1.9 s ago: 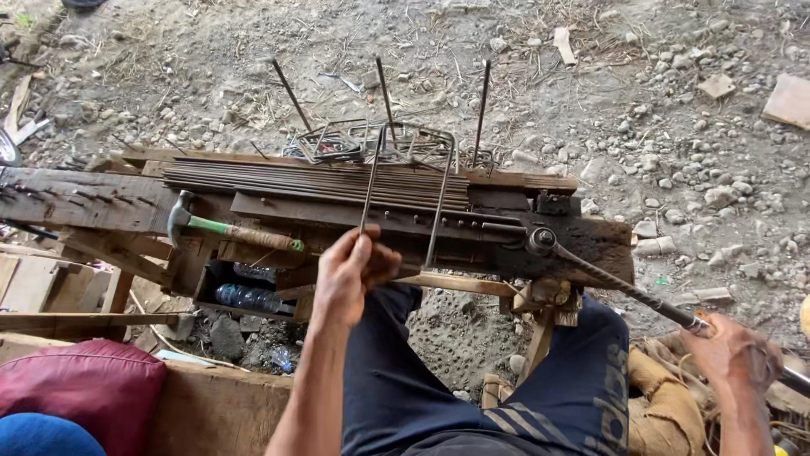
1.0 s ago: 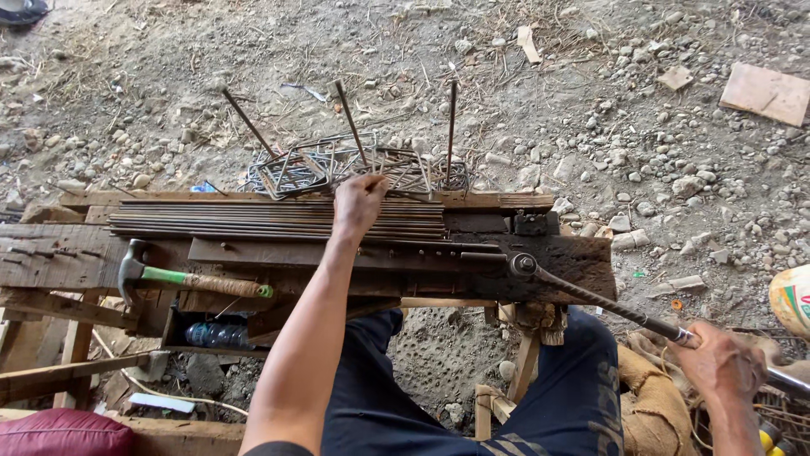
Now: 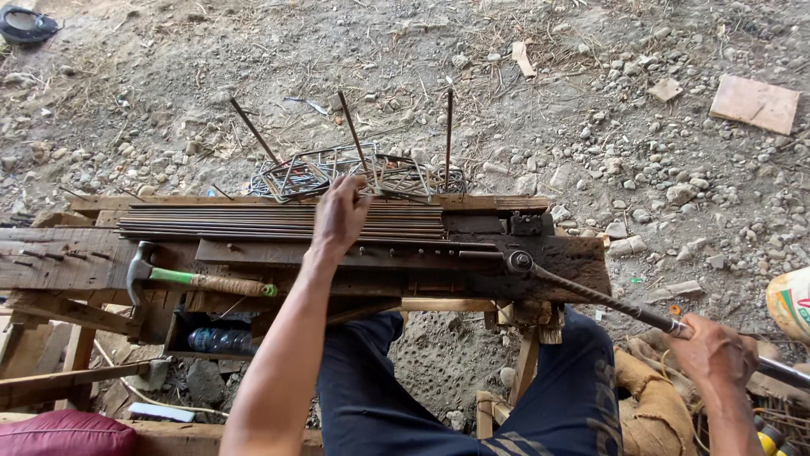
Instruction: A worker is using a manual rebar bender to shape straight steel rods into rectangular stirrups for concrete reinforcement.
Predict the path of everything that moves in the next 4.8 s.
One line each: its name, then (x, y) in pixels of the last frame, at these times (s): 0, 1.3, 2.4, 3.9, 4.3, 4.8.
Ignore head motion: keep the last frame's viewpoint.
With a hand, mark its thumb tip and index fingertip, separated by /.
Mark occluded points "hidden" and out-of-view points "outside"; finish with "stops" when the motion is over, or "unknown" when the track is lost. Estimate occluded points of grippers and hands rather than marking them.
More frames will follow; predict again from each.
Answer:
rebar bender lever handle: (656, 320) (654, 304) (493, 135) stops
green-handled claw hammer: (196, 280) (196, 280) (196, 280) (195, 288) (243, 282) (675, 356)
thin steel rod: hidden (295, 201) (419, 271) (407, 257) (452, 283) (524, 311)
left hand: (371, 198)/(364, 183) (335, 216)/(331, 215) (464, 309)/(468, 304) (385, 450)/outside outside (455, 391)/(466, 397)
right hand: (651, 332)/(684, 347) (664, 310)/(684, 331) (506, 342)/(493, 338) (249, 312)/(244, 290) (332, 364)/(321, 349) (665, 392)/(648, 394)

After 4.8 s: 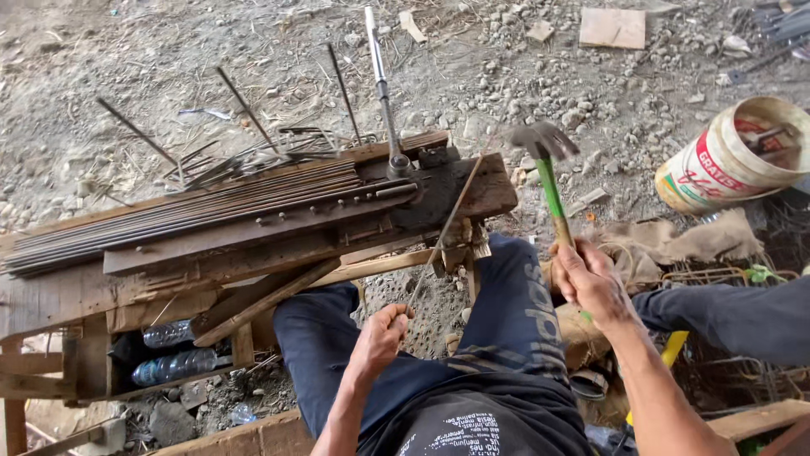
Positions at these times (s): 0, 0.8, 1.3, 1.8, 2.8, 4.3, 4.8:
green-handled claw hammer: (557, 213) (524, 203) (533, 207) (517, 227) (570, 189) (282, 226) (97, 297)
thin steel rod: (445, 229) (460, 203) (477, 169) (467, 185) (458, 207) (437, 270) (419, 288)
left hand: (404, 318)/(415, 320) (416, 276)/(423, 274) (438, 248)/(435, 259) (439, 253)/(440, 263) (404, 327)/(412, 343) (381, 395)/(394, 394) unknown
right hand: (561, 249)/(552, 258) (536, 225)/(528, 247) (541, 233)/(537, 257) (525, 254)/(524, 276) (565, 226)/(550, 238) (326, 251)/(313, 231) (123, 290)/(100, 291)

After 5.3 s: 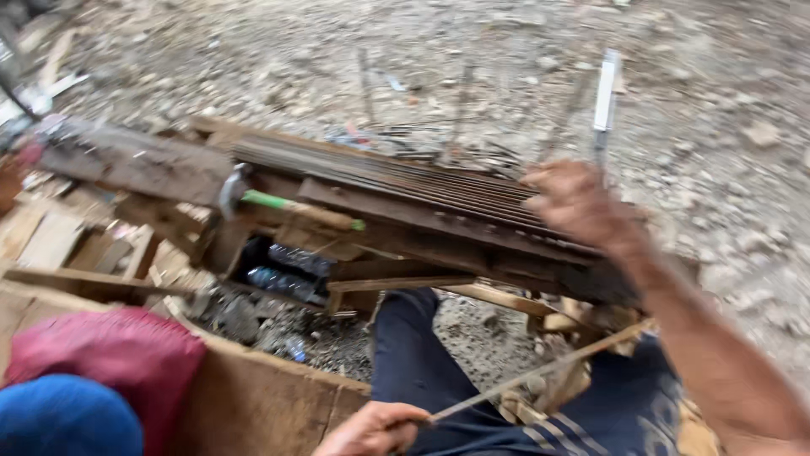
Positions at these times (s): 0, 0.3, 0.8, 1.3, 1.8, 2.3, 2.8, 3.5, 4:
rebar bender lever handle: (602, 130) (602, 130) (602, 130) (602, 130) (602, 130) (602, 130) (602, 130) (614, 147) (725, 217)
thin steel rod: (544, 369) (574, 348) (540, 296) (465, 218) (450, 217) (442, 213) stops
left hand: (415, 430)/(432, 427) (376, 403)/(396, 398) (332, 297)/(347, 298) (303, 172)/(313, 173) (442, 205)/(450, 189) (483, 222)/(487, 215) (482, 222)/(488, 216) (483, 228)/(488, 219) (481, 229)/(487, 221)
right hand: (534, 208)/(528, 189) outside (758, 303)/(759, 285) (641, 266)/(651, 253) (624, 254)/(626, 250) (615, 252)/(613, 252) (631, 232)/(626, 232) (623, 183)/(603, 166) (722, 222)/(719, 219)

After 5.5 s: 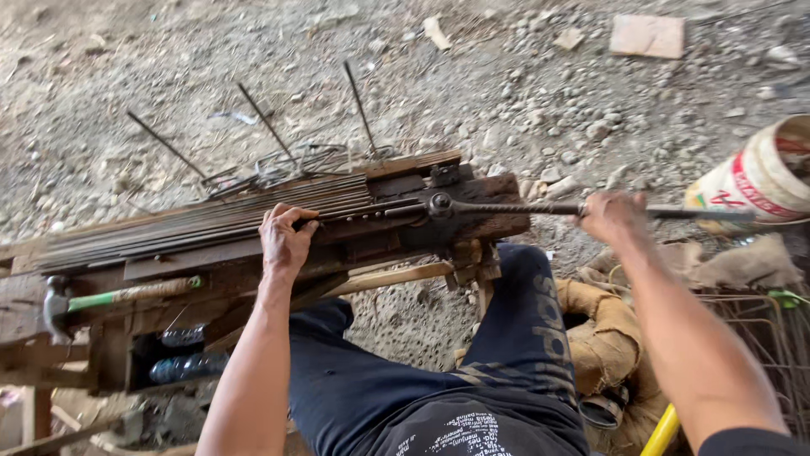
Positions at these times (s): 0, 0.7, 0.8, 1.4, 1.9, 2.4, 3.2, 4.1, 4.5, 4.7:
rebar bender lever handle: (576, 209) (592, 255) (589, 244) (585, 263) (570, 190) (527, 136) (397, 104) stops
thin steel rod: (259, 233) (255, 232) (253, 230) (257, 231) (257, 236) (261, 237) (335, 153) (516, 191) (552, 200) (514, 201)
left hand: (316, 226)/(315, 215) (315, 224)/(314, 216) (315, 224)/(315, 216) (316, 227)/(315, 218) (317, 227)/(316, 217) (316, 228)/(317, 225) (340, 155)/(352, 151) (343, 274)/(345, 263) (274, 270)/(277, 260) (281, 248)/(283, 239)
right hand: (576, 219)/(589, 223) (579, 260)/(593, 264) (579, 254)/(593, 260) (574, 272)/(592, 282) (571, 216)/(568, 176) (483, 179)/(486, 176) (437, 170)/(427, 182) (511, 195)/(508, 191) (525, 206)/(522, 200) (511, 204)/(509, 203)

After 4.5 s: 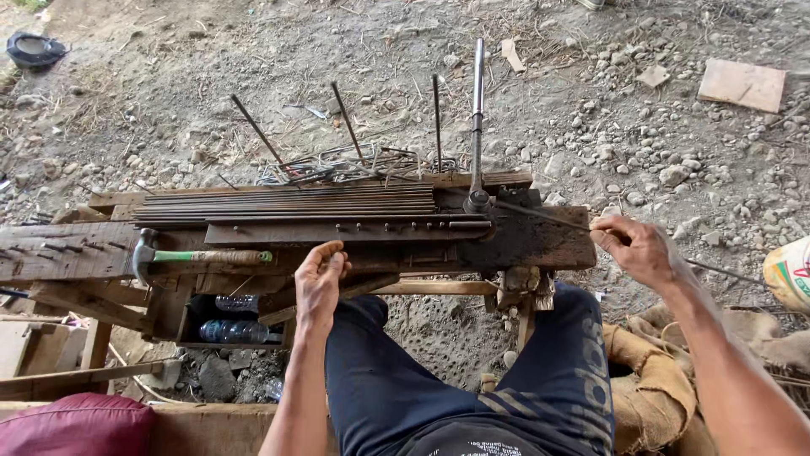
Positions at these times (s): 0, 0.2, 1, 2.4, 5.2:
rebar bender lever handle: (477, 118) (477, 118) (477, 118) (592, 159) (655, 273)
thin steel rod: (626, 237) (583, 231) (540, 218) (540, 218) (495, 288)
left hand: (340, 254)/(343, 246) (351, 236)/(352, 227) (386, 239)/(384, 223) (386, 241)/(383, 225) (520, 455)/outside
right hand: (596, 238)/(592, 232) (580, 234)/(577, 232) (563, 227)/(561, 222) (588, 168)/(601, 167) (637, 295)/(673, 310)

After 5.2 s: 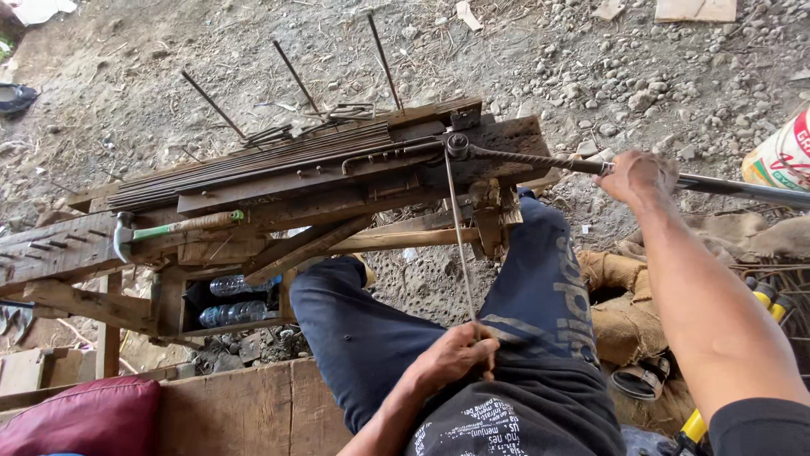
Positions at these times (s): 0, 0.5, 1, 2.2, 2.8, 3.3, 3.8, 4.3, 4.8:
rebar bender lever handle: (614, 171) (611, 170) (613, 177) (412, 50) stops
thin steel rod: (453, 196) (453, 193) (399, 122) (445, 140) (463, 143) (458, 143) (459, 144) (453, 144) (454, 148)
left hand: (498, 342)/(497, 347) (481, 307)/(501, 305) (499, 252)/(502, 245) (372, 213)/(385, 220) (393, 220)/(408, 221) (404, 213)/(399, 191) stops
right hand: (597, 192)/(630, 195) (595, 178)/(617, 187) (579, 188)/(601, 166) (545, 158)/(548, 163) (534, 147)/(535, 150) (513, 141)/(520, 149) (505, 146)/(504, 149) (490, 147)/(489, 150) (474, 138)/(473, 141)

